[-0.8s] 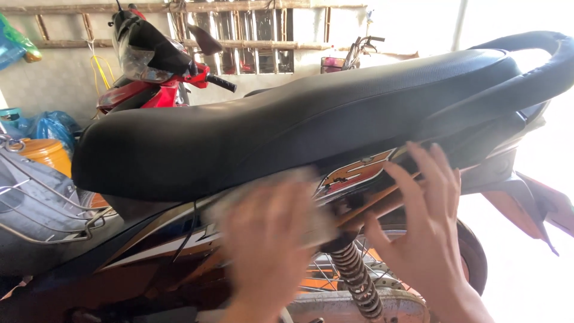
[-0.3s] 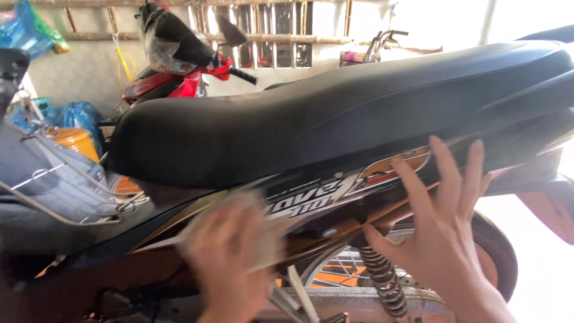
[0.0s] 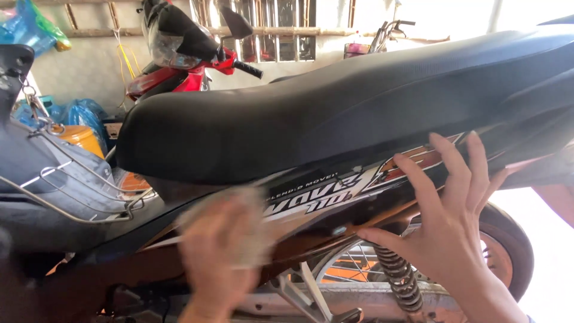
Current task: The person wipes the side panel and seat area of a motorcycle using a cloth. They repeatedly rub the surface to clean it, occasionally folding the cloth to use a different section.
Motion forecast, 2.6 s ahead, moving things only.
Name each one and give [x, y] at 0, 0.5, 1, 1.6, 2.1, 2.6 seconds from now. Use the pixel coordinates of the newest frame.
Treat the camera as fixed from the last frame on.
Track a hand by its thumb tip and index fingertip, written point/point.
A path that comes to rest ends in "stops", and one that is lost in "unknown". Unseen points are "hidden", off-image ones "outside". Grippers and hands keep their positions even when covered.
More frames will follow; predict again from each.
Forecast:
beige cleaning cloth: [226, 224] [157, 228] [196, 226] [196, 252] [222, 247] [242, 226]
left hand: [276, 224]/[255, 200] [170, 235]/[165, 213] [219, 244]/[204, 211] [215, 275]/[211, 243] [256, 283]/[247, 237] [279, 257]/[277, 216]

